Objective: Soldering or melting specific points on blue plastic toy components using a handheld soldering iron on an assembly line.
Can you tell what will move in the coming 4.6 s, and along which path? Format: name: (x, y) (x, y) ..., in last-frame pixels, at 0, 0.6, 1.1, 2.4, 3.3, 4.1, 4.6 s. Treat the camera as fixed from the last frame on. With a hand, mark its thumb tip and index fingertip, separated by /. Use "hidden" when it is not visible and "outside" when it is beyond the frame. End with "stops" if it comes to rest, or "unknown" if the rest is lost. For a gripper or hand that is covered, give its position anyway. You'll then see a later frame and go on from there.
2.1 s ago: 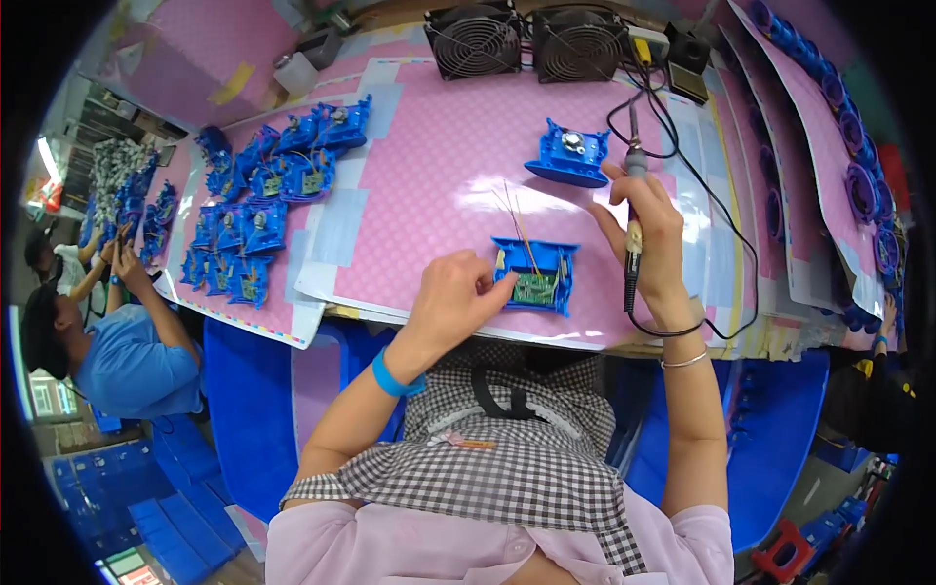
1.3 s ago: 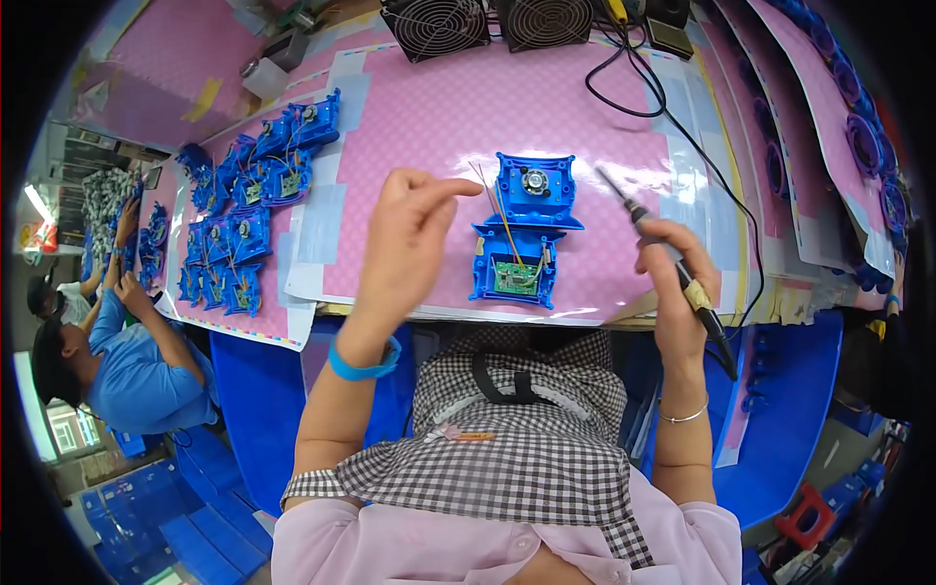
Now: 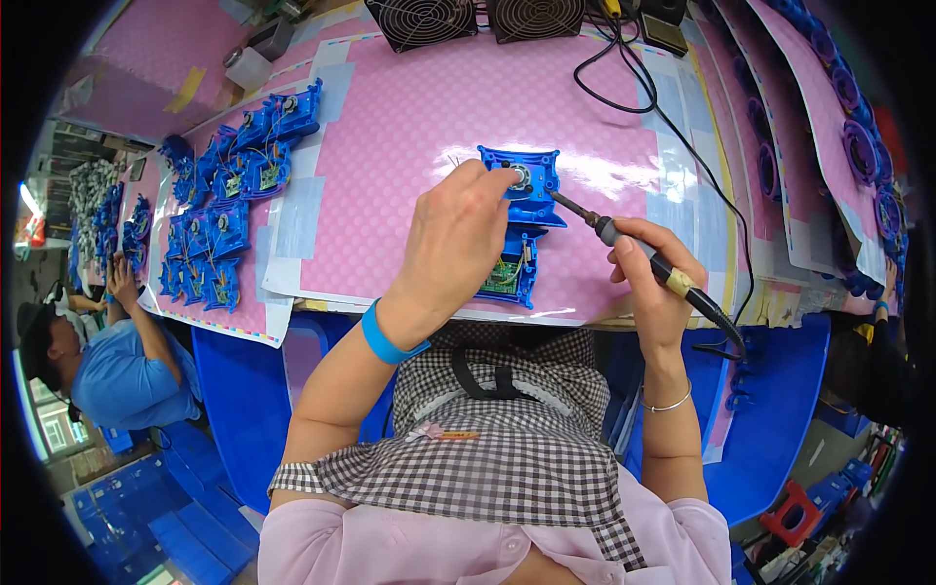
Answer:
soldering iron: (632, 246) (622, 246) (631, 247) (630, 255) (651, 253) (609, 253) (613, 249)
left hand: (497, 202)/(509, 184) (514, 191)/(519, 173) (465, 193)/(455, 190) (522, 208)/(521, 196) (484, 191)/(483, 181) (498, 202)/(498, 190) (501, 201)/(501, 189)
right hand: (618, 243)/(616, 222) (613, 242)/(609, 223) (620, 240)/(617, 222) (623, 251)/(622, 230) (636, 258)/(644, 235) (589, 246)/(590, 223) (597, 244)/(597, 220)

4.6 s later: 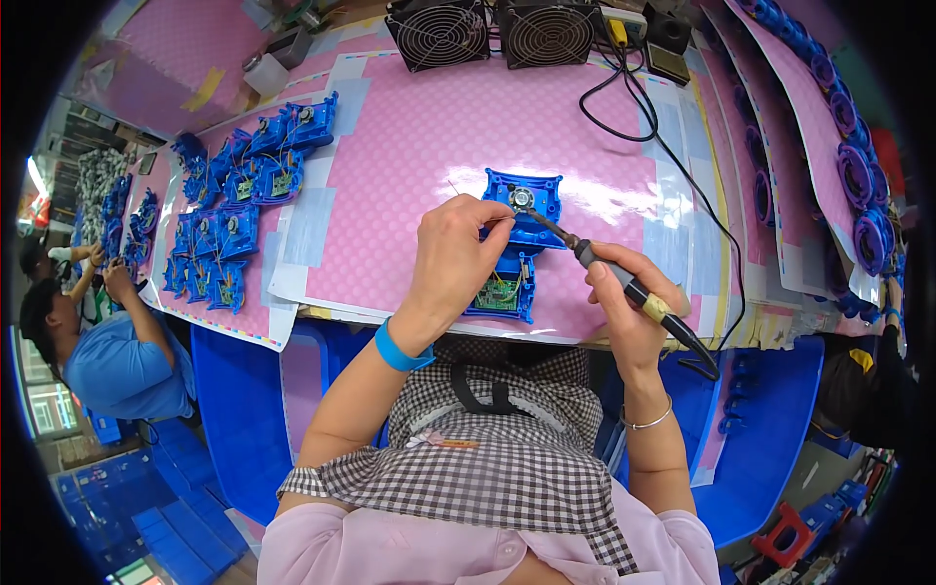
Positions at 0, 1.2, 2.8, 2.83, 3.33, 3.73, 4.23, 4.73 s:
soldering iron: (610, 271) (886, 238) (631, 140) (634, 143) (586, 202) (663, 254) (603, 275) (600, 275)
blue toy shell with speaker: (524, 205) (386, 206) (280, 220) stops
blue toy shell with speaker: hidden (874, 181) (547, 156) (541, 148) (533, 175) (522, 206) stops
blue toy shell with circuit board: hidden (873, 197) (532, 251) (532, 251) (493, 278) (496, 287) stops
left hand: (506, 222)/(506, 210) (381, 257)/(373, 238) (511, 248)/(484, 247) (515, 249)/(488, 249) (474, 281)/(446, 285) (426, 206)/(432, 203) (488, 219)/(494, 210) (494, 218)/(500, 209)
right hand: (594, 266)/(595, 243) (871, 182)/(889, 186) (587, 154)/(612, 147) (590, 154)/(616, 150) (569, 224)/(572, 221) (674, 272)/(652, 235) (590, 269)/(583, 255) (585, 268)/(581, 253)

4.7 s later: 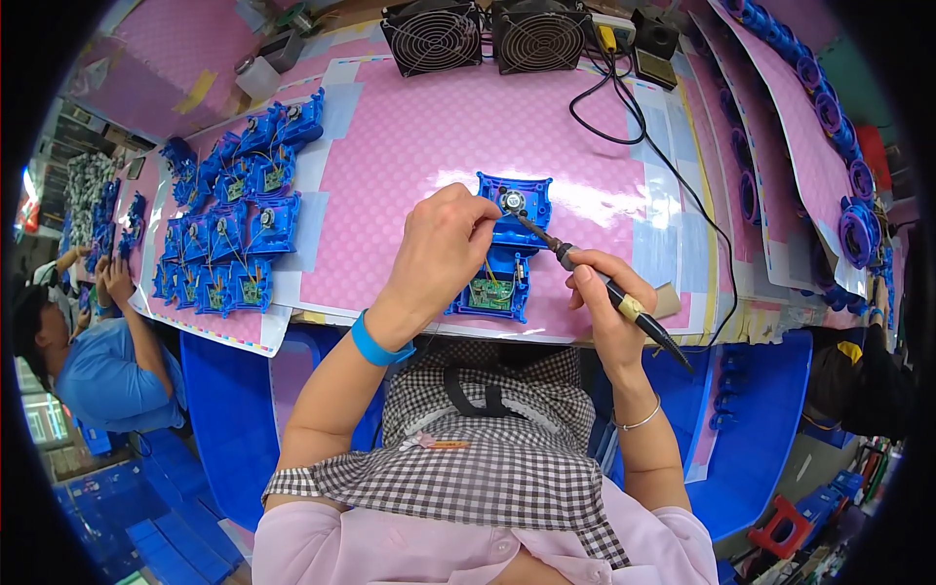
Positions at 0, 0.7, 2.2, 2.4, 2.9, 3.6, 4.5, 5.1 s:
soldering iron: (592, 275) (613, 268) (618, 268) (620, 266) (615, 267) (618, 268) (636, 265) (613, 269)
left hand: (487, 220)/(493, 211) (515, 223)/(516, 213) (488, 202)/(472, 212) (486, 199)/(470, 208) (515, 225)/(512, 219) (515, 230)/(512, 226) (514, 230)/(513, 226) (464, 213)/(451, 209)
right hand: (578, 268)/(573, 253) (600, 263)/(595, 245) (606, 260)/(602, 243) (608, 261)/(605, 244) (602, 261)/(598, 244) (605, 264)/(602, 246) (630, 262)/(629, 243) (600, 271)/(604, 248)

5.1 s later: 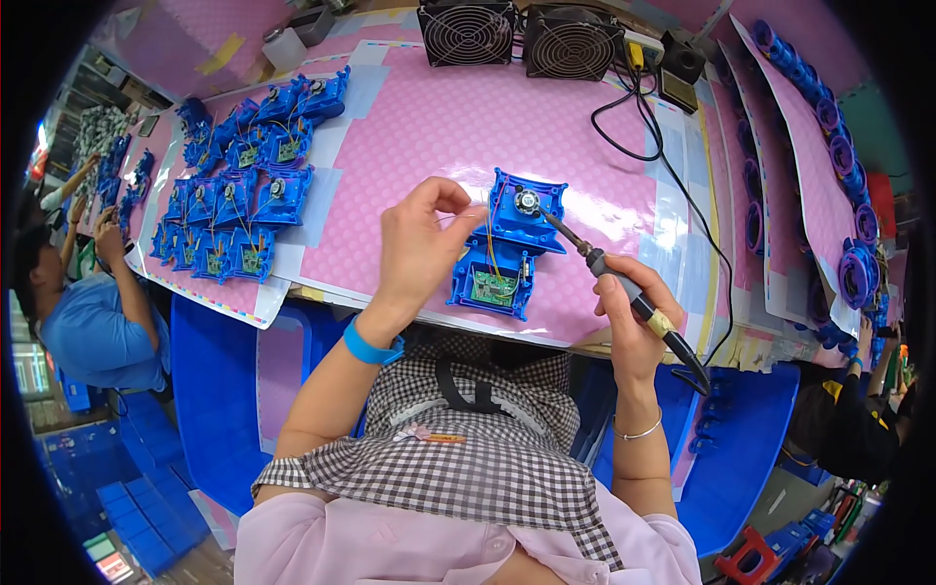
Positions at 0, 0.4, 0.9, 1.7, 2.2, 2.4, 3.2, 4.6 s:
soldering iron: (617, 279) (611, 280) (603, 275) (842, 372) (859, 323) (842, 326) (654, 185) (603, 280)
blue toy shell with speaker: (526, 209) (526, 209) (526, 209) (526, 209) (474, 163) (359, 113) (355, 103) (355, 103)
blue toy shell with circuit board: (494, 281) (494, 281) (494, 281) (494, 281) (401, 227) (342, 166) (341, 154) (341, 154)
blue toy shell with speaker: hidden hidden hidden (864, 276) (865, 269) (826, 217) (538, 206) (538, 206)
blue toy shell with circuit board: hidden hidden hidden (877, 284) (871, 284) (826, 252) (510, 278) (510, 278)
left hand: (477, 206)/(464, 201) (503, 220)/(506, 208) (507, 222)/(510, 210) (499, 218)/(498, 209) (465, 202)/(458, 209) (391, 133)/(380, 136) (437, 221)/(442, 243) (499, 205)/(510, 186)
right hand: (605, 279)/(610, 258) (597, 275)/(601, 256) (584, 266)/(588, 247) (859, 327)/(869, 330) (867, 288)/(874, 291) (825, 270)/(839, 274) (613, 175)/(635, 167) (592, 275)/(591, 256)

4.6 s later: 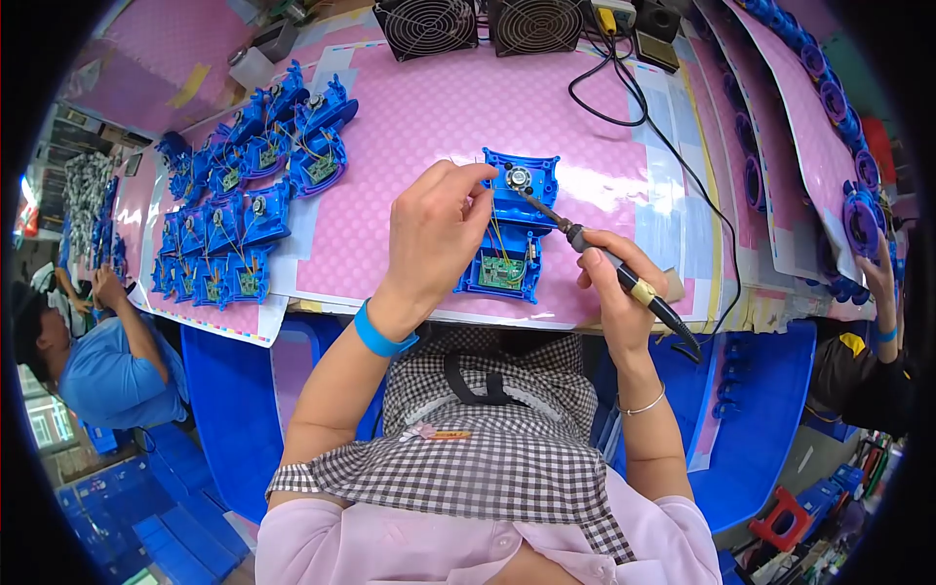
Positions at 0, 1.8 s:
soldering iron: (601, 256) (622, 248)
left hand: (483, 192)/(490, 171) (497, 179)/(495, 168)
right hand: (589, 252)/(586, 232) (610, 242)/(613, 222)

